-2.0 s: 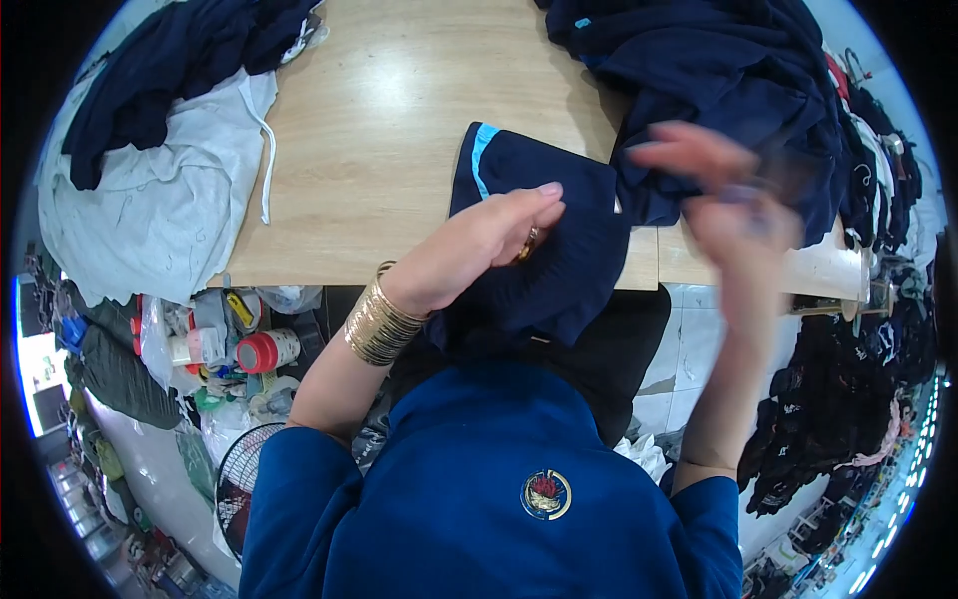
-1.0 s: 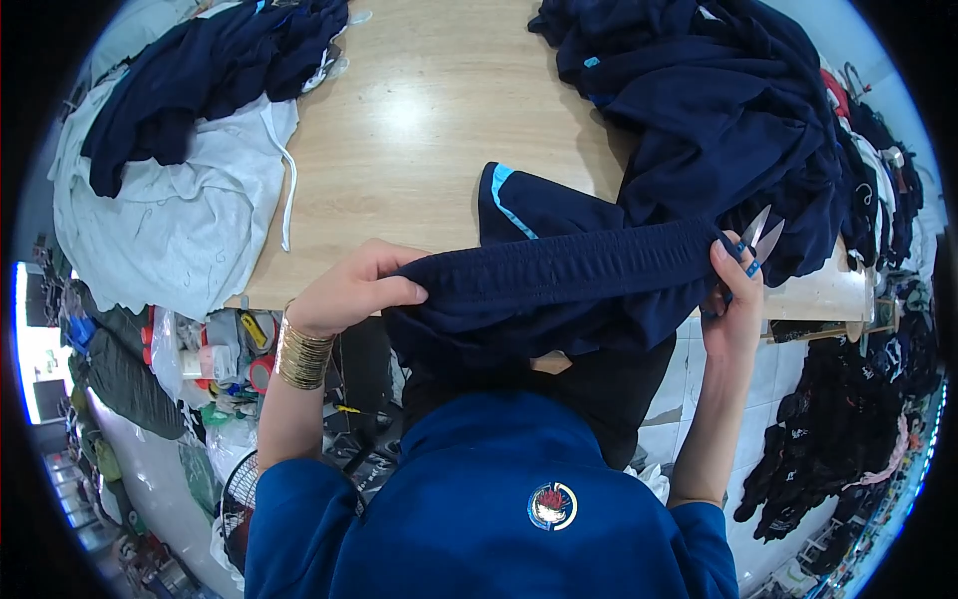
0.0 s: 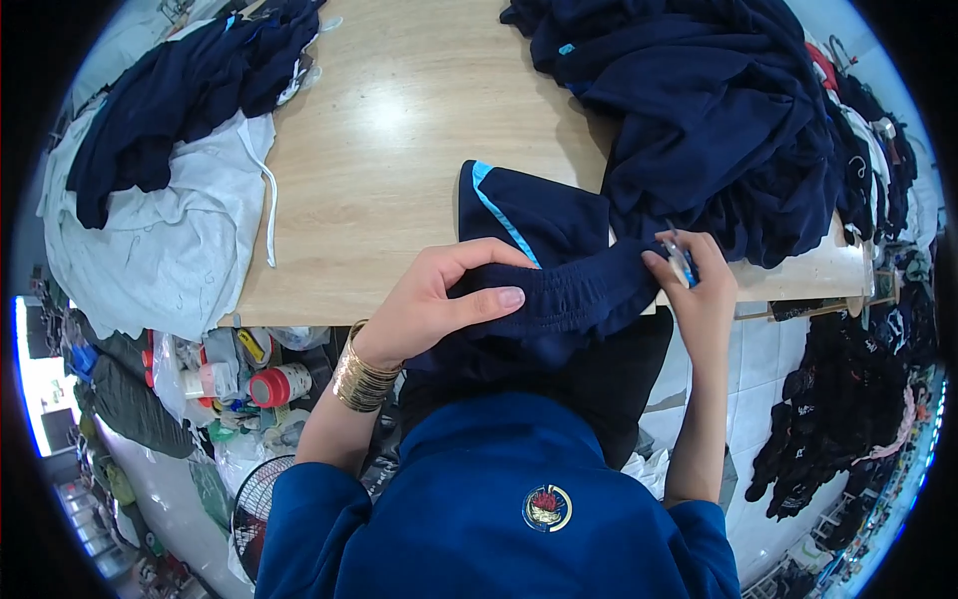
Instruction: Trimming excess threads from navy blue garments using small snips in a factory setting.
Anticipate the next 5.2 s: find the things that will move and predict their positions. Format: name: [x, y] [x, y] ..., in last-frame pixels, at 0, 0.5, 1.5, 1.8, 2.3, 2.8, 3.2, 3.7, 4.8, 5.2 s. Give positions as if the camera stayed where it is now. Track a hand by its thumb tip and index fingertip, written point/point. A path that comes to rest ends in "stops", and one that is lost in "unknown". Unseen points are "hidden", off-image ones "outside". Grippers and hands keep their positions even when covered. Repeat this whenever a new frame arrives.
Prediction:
navy shorts with light blue stripes: [536, 285] [540, 278] [519, 248] [524, 251] [517, 245] [493, 250] [466, 257] [563, 41] [417, 190] [467, 230]
blue-handled thread snips: [680, 265] [644, 302] [784, 226] [783, 230] [673, 162] [588, 229] [545, 178] hidden [623, 219] [660, 235]
left hand: [521, 299]/[534, 275] [519, 299]/[535, 280] [282, 234]/[297, 219] [278, 229]/[287, 216] [406, 202]/[421, 197] [414, 233]/[434, 199] [371, 193]/[396, 162] [139, 48]/[145, 18] [428, 218]/[427, 213] [498, 252]/[507, 244]
right hand: [660, 249]/[672, 243] [585, 306]/[590, 274] [767, 213]/[757, 203] [760, 210]/[755, 216] [638, 151]/[638, 164] [560, 220]/[565, 206] [530, 228]/[523, 191] unknown

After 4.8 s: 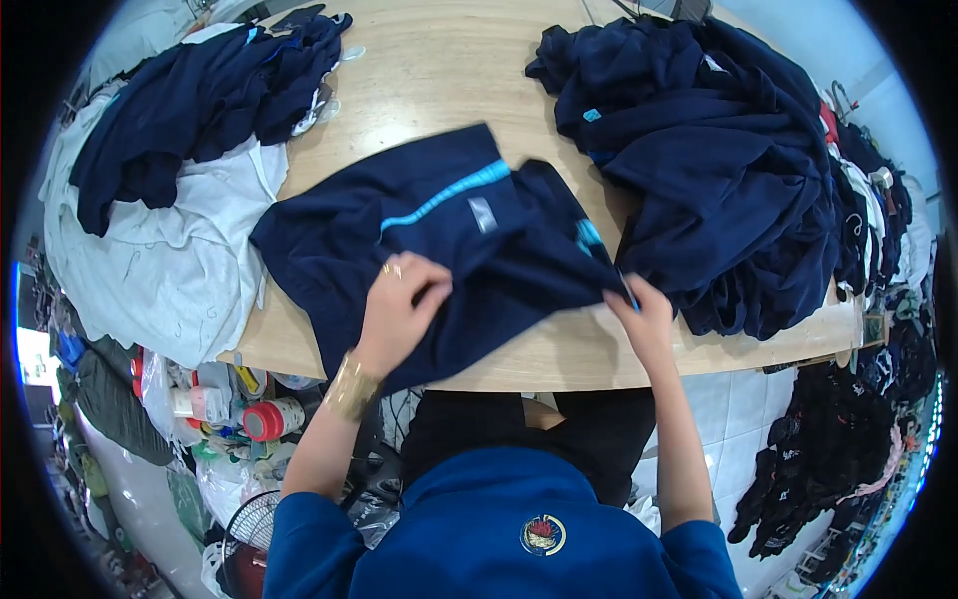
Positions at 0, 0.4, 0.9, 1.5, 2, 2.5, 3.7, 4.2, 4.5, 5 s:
navy shorts with light blue stripes: [434, 255] [483, 302] [474, 317] [508, 343] [506, 353] stops
blue-handled thread snips: [630, 295] [665, 313] [613, 321] [651, 336] [586, 363] [587, 363] [583, 365] [586, 363] [577, 362] [620, 352]
left hand: [444, 287]/[444, 282] [513, 328]/[522, 320] [579, 258]/[589, 252] [547, 248]/[537, 265] [510, 294]/[506, 313] [515, 303]/[509, 320] [517, 298]/[512, 315] [507, 291]/[507, 311] [507, 291]/[505, 312] [490, 283]/[497, 302]
right hand: [608, 293]/[622, 295] [644, 308]/[643, 303] [593, 313]/[605, 318] [620, 335]/[620, 328] [569, 373]/[590, 356] [572, 371]/[594, 354] [571, 371]/[594, 358] [574, 369]/[594, 355] [560, 369]/[587, 351] [570, 360]/[575, 327]

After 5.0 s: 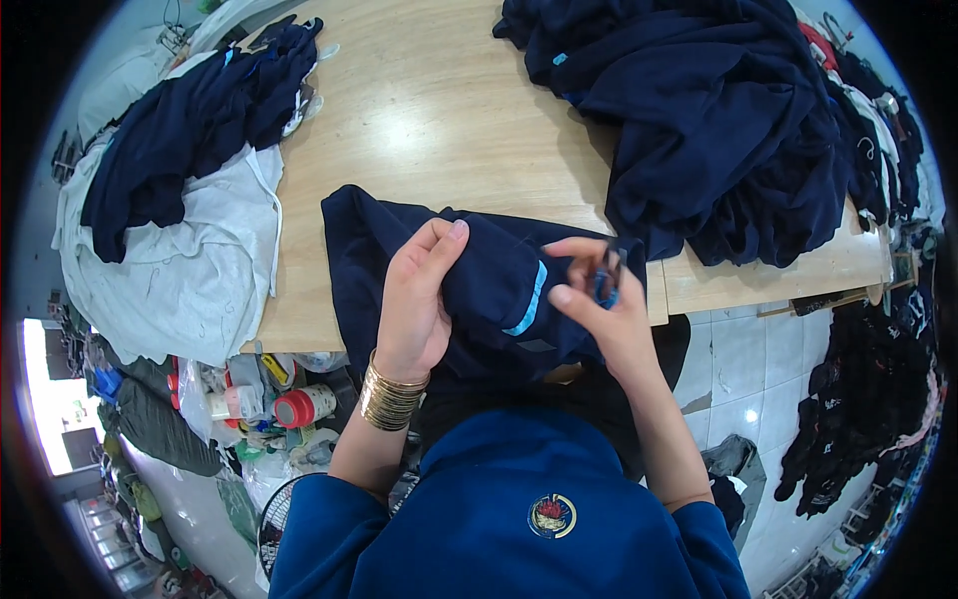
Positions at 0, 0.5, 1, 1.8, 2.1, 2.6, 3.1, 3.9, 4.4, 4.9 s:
navy shorts with light blue stripes: [479, 292] [470, 292] [457, 278] [463, 283] [461, 283] [462, 282] stops
blue-handled thread snips: [606, 280] [617, 289] [546, 387] [592, 326] [617, 296] [633, 284] [567, 328] [585, 321] [625, 305] [631, 274]
left hand: [457, 224]/[466, 242] [443, 240]/[434, 237] [499, 269]/[516, 277] [543, 328]/[538, 322] [543, 341]/[540, 304] [542, 343]/[536, 308] [551, 350]/[550, 303] [542, 339]/[538, 294] [544, 341]/[546, 282] [553, 306]/[557, 293]
right hand: [551, 293]/[556, 260] [562, 289]/[566, 279] [555, 362]/[525, 339] [546, 309]/[553, 292] [560, 298]/[565, 287] [582, 284]/[580, 281] [551, 317]/[546, 293] [548, 312]/[568, 311] [579, 303]/[582, 303] [588, 273]/[581, 278]

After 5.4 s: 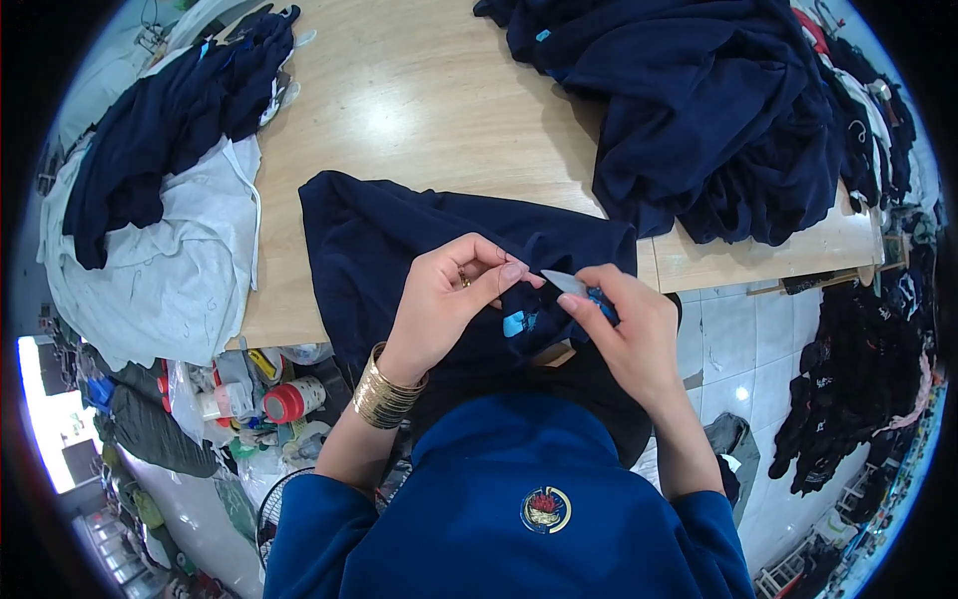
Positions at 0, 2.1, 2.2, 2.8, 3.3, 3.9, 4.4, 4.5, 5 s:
blue-handled thread snips: [584, 294] [590, 315] [585, 319] [569, 328] [568, 328] [569, 327] [566, 324] [574, 325] [576, 298]
left hand: [513, 266]/[517, 268] [501, 314]/[510, 312] [501, 314]/[510, 313] unknown
right hand: [565, 298]/[583, 279] [565, 327]/[582, 292] [561, 332]/[579, 300] [547, 342]/[572, 317] [545, 342]/[572, 315] [546, 339]/[576, 315] [552, 335]/[577, 313] [560, 332]/[580, 312] [529, 306]/[531, 292]

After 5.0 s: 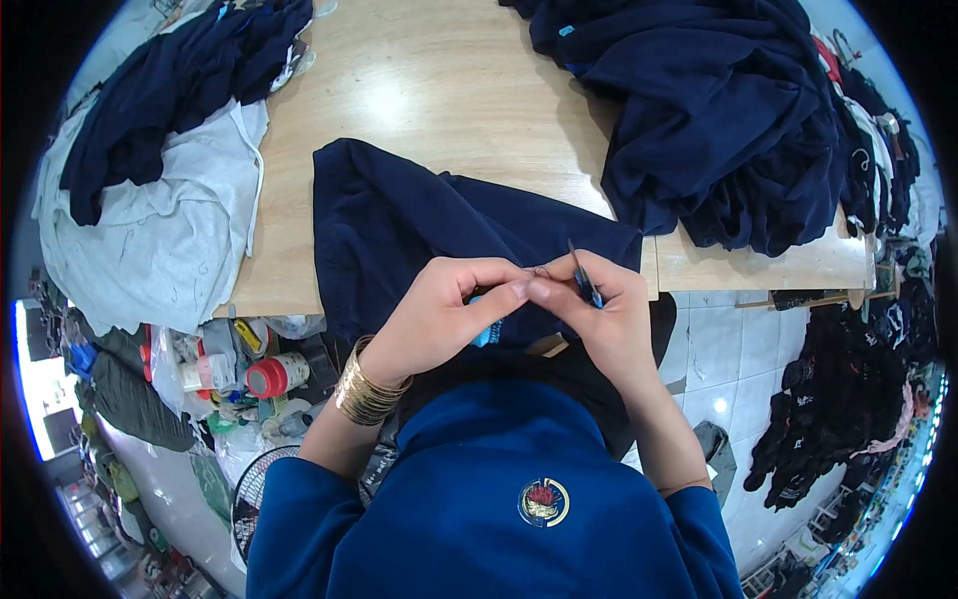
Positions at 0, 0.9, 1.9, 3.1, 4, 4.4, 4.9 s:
blue-handled thread snips: [585, 282] [774, 297] [584, 362] [645, 262] [645, 302] [579, 306] [573, 298]
left hand: [527, 290]/[533, 294] [523, 276]/[538, 253] [519, 281]/[520, 238] [500, 311]/[510, 254] [515, 300]/[525, 289] [517, 290]/[525, 276] [524, 294]/[532, 280]
right hand: [540, 286]/[541, 273] [786, 262]/[780, 236] [588, 330]/[558, 289] [601, 261]/[594, 270] [579, 289]/[600, 257] [552, 321]/[584, 296] [549, 310]/[582, 290]

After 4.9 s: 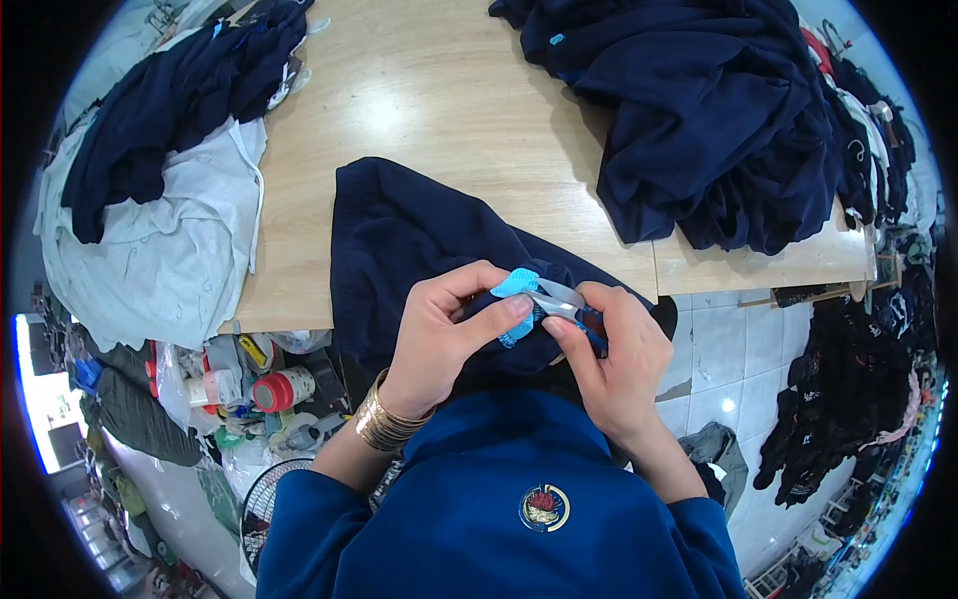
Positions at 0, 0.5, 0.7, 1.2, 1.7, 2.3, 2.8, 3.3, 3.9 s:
blue-handled thread snips: [570, 307] [636, 288] [635, 315] [574, 310] [574, 307] [574, 314] [574, 312] [586, 305] [603, 299]
left hand: [522, 305]/[530, 291] [507, 295]/[523, 283] [506, 293]/[525, 279] [514, 294]/[526, 283] [520, 295]/[528, 281] [520, 292]/[526, 292] [516, 283]/[525, 292] [518, 289]/[528, 287] [505, 307]/[479, 282]
right hand: [548, 320]/[579, 298] [594, 288]/[615, 263] [574, 309]/[598, 273] [552, 321]/[579, 297] [552, 317]/[578, 294] [565, 326]/[588, 305] [566, 325]/[589, 304] [571, 313]/[597, 287] [548, 319]/[553, 296]

